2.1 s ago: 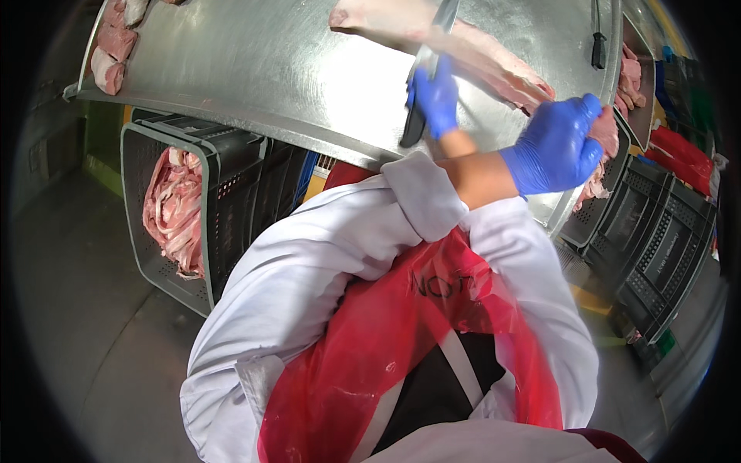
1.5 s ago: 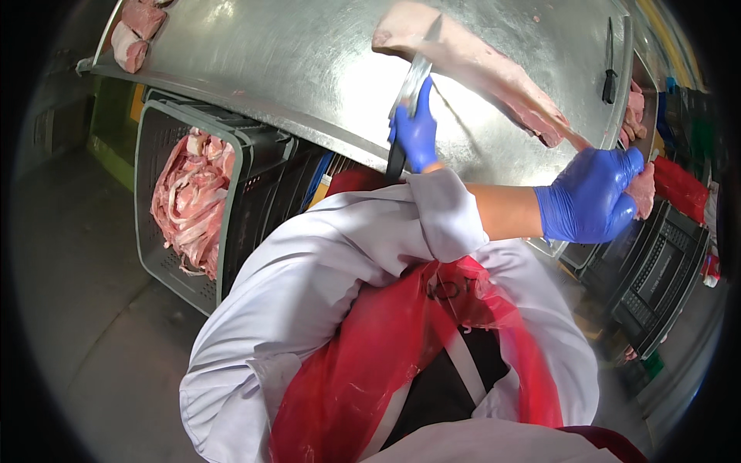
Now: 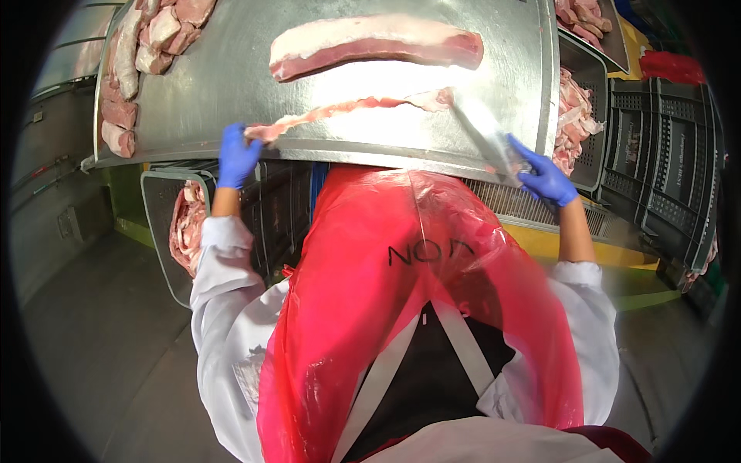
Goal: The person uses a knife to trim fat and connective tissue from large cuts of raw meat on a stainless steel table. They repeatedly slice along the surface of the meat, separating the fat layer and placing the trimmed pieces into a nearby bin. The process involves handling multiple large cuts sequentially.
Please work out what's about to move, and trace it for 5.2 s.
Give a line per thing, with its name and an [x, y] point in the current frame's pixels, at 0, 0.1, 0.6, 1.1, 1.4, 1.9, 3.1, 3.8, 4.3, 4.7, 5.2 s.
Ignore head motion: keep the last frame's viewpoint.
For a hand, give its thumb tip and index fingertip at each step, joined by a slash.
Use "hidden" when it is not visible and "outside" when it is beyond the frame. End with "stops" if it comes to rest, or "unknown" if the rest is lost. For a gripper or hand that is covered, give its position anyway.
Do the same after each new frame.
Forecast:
large knife with black handle: [491, 141] [508, 131] [423, 93] [464, 121] [479, 93] [442, 127] [477, 130] [560, 140] [515, 90] [511, 90] [508, 96]
long strip of fat streaked with meat: [350, 106] [352, 106] [347, 117] [308, 18] [347, 95] [395, 107] [466, 72] hidden hidden hidden hidden
left hand: [262, 129]/[251, 120] [337, 126]/[324, 101] [415, 117]/[417, 112] [287, 25]/[298, 10] [237, 114]/[237, 110] [391, 119]/[391, 110] [517, 41]/[514, 42] [424, 99]/[422, 96] [196, 152]/[195, 159] [238, 122]/[224, 113] [471, 47]/[460, 42]
right hand: [517, 174]/[505, 135] [523, 164]/[515, 125] [455, 115]/[433, 88] [487, 138]/[473, 111] [496, 128]/[494, 94] [463, 149]/[449, 117] [488, 157]/[487, 121] [547, 159]/[569, 138] [512, 109]/[528, 89] [504, 103]/[513, 90] [494, 104]/[512, 95]

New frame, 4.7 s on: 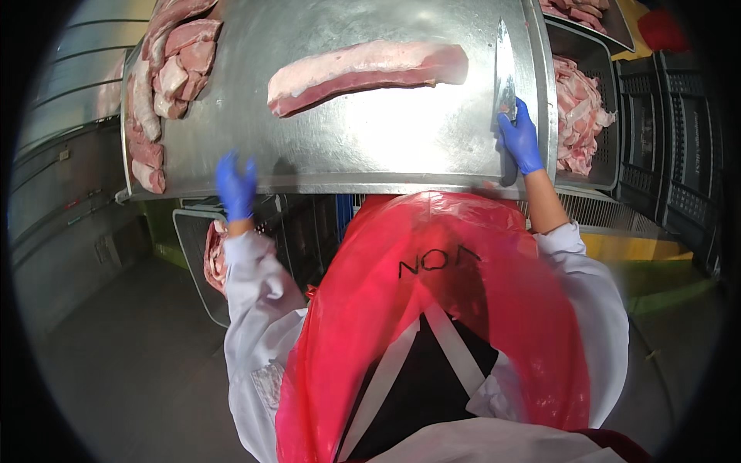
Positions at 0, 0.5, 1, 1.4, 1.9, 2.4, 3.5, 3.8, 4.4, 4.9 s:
large knife with black handle: [506, 98] [505, 105] [456, 108] [446, 105] [435, 86] [468, 100] [388, 104] [369, 108] [354, 105] [325, 90]
left hand: [250, 162]/[237, 154] [459, 60]/[448, 56] [447, 52]/[438, 53] [442, 43]/[433, 43] [441, 35]/[434, 36] [386, 46]/[393, 21] [417, 16]/[419, 15] [411, 6]/[413, 7] [435, 44]/[426, 36] [438, 43]/[425, 31]
right hand: [499, 113]/[509, 97] [490, 116]/[510, 103] [452, 114]/[469, 88] [442, 110]/[457, 79] [431, 94]/[447, 69] [456, 110]/[476, 81] [385, 103]/[400, 72] [370, 110]/[380, 80] [348, 112]/[361, 82] [322, 111]/[333, 81]

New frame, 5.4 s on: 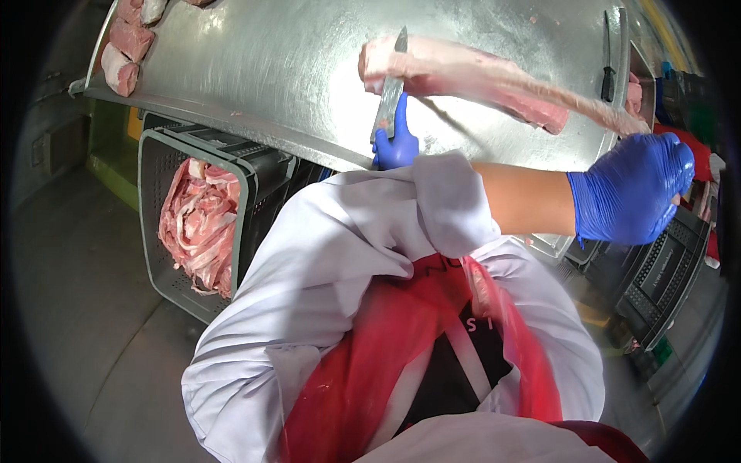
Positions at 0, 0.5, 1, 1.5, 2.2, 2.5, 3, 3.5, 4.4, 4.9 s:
large knife with black handle: [389, 102] [348, 76] [510, 206] [460, 177] [537, 170] [400, 146] [410, 159] [566, 179] [525, 182] [562, 213]
long pale strip of fat: [533, 88] [576, 79] [492, 143] [490, 151] [442, 146] [455, 149] [462, 145] [461, 154] [522, 110] [637, 255]
small meat scrap: hidden hidden hidden hidden hidden [344, 146] [212, 146] hidden hidden hidden
left hand: [672, 204]/[670, 186] [706, 246]/[710, 240] [418, 138]/[410, 125] [399, 137]/[391, 130] [330, 147]/[321, 143] [343, 153]/[333, 147] [203, 169]/[196, 172] [476, 160]/[478, 142] [533, 122]/[528, 113] [599, 195]/[613, 182]
right hand: [379, 114]/[403, 82] [353, 98]/[362, 62] [523, 228]/[516, 193] [478, 191]/[462, 164] [540, 191]/[540, 161] [414, 157]/[400, 127] [435, 167]/[408, 146] [564, 199]/[573, 173] [534, 204]/[533, 178] [553, 231]/[570, 213]

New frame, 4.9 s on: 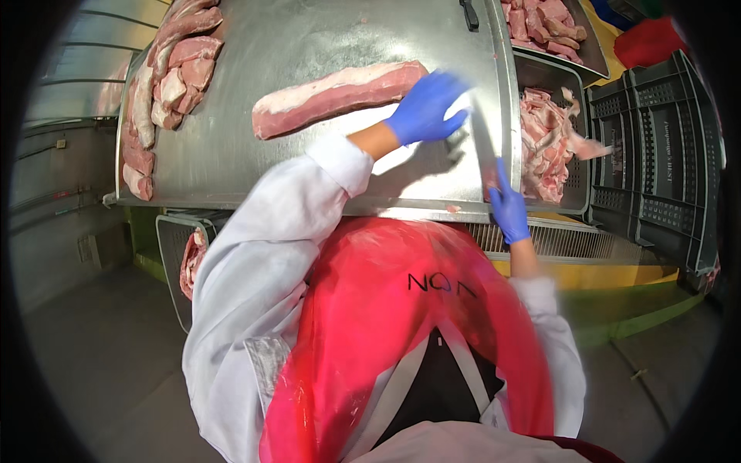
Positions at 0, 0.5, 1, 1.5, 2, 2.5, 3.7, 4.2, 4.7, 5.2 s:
large knife with black handle: [487, 164] [445, 144] [380, 105] [424, 136] [429, 83] [438, 96] [414, 96] [422, 125] [414, 129] [428, 123]
long pork loin: [340, 95] [340, 95] [340, 95] [340, 95] [338, 100] [362, 135] [357, 130] [357, 127] [351, 127] [347, 136]
wide pink strip of fat and membrane: hidden hidden hidden hidden hidden hidden hidden [392, 82] [386, 88] [368, 104]
left hand: [465, 115]/[469, 89] [317, 163]/[311, 167] [315, 198]/[309, 196] [188, 240]/[177, 236] [344, 118]/[339, 78] [410, 83]/[398, 77] [406, 79]/[401, 80] [399, 64]/[398, 66] [398, 63]/[398, 63] [363, 112]/[367, 92]
right hand: [490, 189]/[496, 159] [453, 156]/[461, 125] [384, 121]/[388, 92] [420, 147]/[433, 127] [423, 89]/[433, 80] [429, 106]/[441, 96] [417, 107]/[416, 83] [419, 126]/[411, 98] [412, 134]/[406, 105] [430, 140]/[430, 111]

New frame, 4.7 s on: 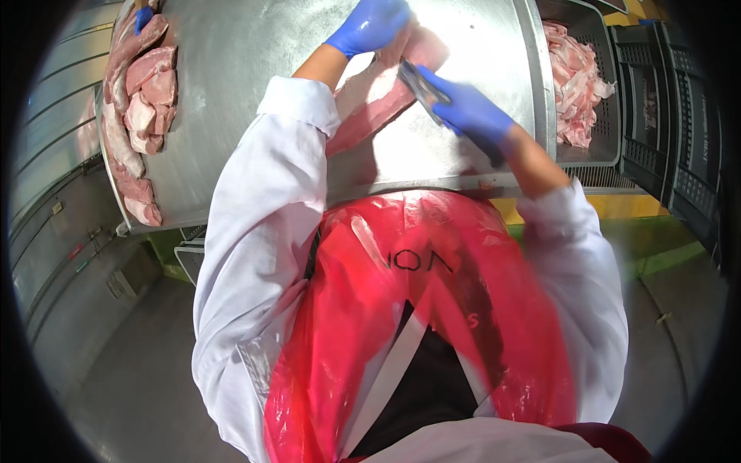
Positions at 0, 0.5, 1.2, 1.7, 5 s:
large knife with black handle: [435, 100] [451, 90] [425, 129] [395, 117] [394, 208]
wide pink strip of fat and membrane: [391, 49] [372, 74] [373, 75] [370, 79] hidden
left hand: [401, 17]/[401, 17] [368, 82]/[368, 57] [381, 48]/[389, 38] [382, 35]/[381, 32] unknown
right hand: [435, 107]/[421, 70] [456, 111]/[451, 73] [420, 133]/[408, 96] [387, 118]/[380, 81] [415, 222]/[385, 193]

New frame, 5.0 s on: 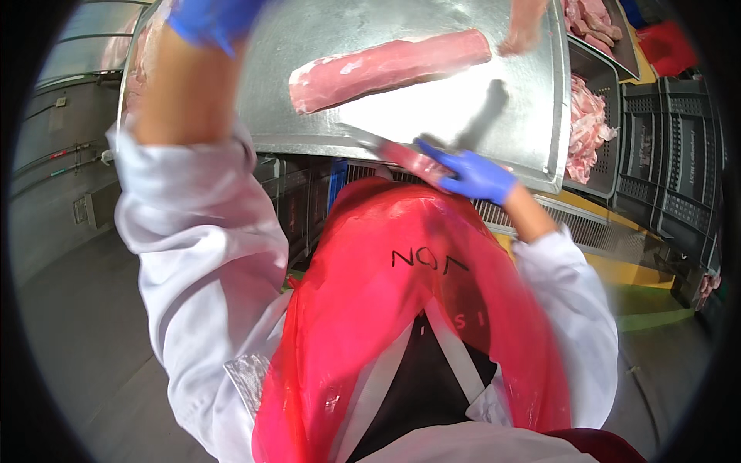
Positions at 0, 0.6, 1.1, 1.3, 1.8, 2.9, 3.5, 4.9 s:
large knife with black handle: [417, 162] [411, 133] [462, 140] [529, 104] [477, 77] [616, 201] [525, 118] [448, 94]
long pork loin: [389, 67] [389, 67] [389, 67] [389, 67] [389, 67] [389, 67] [376, 69] [397, 95]
wide pink strip of fat and membrane: hidden [477, 106] [485, 97] [485, 97] [485, 97] [540, 117] hidden hidden
small meat scrap: hidden [388, 128] [224, 132] [187, 222] hidden hidden hidden hidden
right hand: [434, 182]/[412, 144] [422, 140]/[405, 121] [483, 145]/[465, 124] [522, 103]/[531, 80] [471, 82]/[485, 60] [614, 199]/[625, 195] [518, 122]/[536, 101] [444, 93]/[448, 66]

